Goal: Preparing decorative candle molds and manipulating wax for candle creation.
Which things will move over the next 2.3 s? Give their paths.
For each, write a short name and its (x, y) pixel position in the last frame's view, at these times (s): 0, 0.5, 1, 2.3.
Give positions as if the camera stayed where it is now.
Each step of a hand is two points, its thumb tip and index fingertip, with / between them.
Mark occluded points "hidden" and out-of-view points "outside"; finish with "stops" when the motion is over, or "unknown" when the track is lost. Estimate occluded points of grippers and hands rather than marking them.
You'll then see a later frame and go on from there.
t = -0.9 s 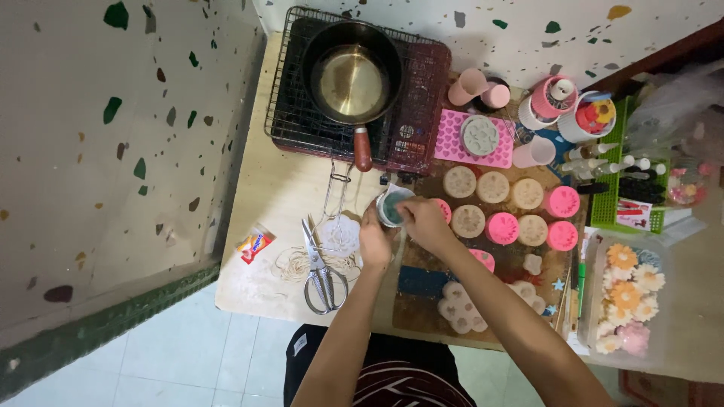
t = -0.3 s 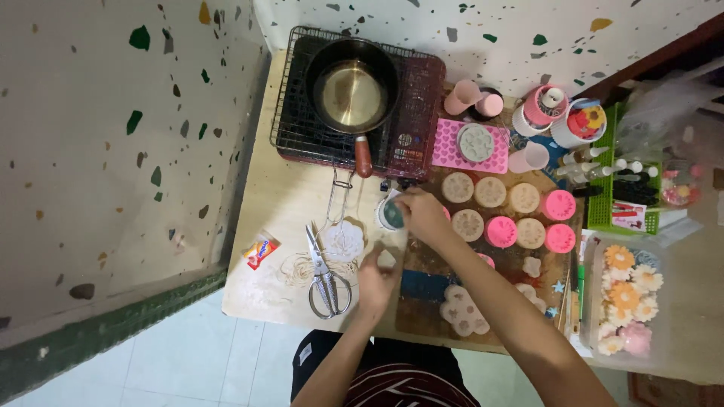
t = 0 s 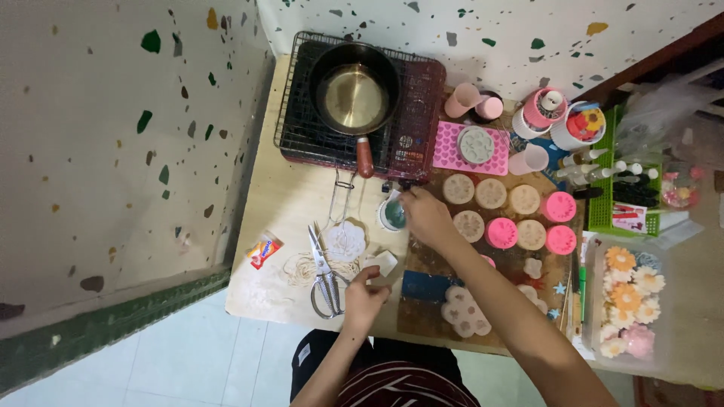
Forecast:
left hand: (386, 288)/(378, 270) (381, 283)/(375, 267) (375, 289)/(369, 273) (381, 316)/(373, 301)
right hand: (406, 206)/(403, 199) (405, 221)/(405, 217) (405, 216)/(406, 211) (397, 215)/(394, 213)

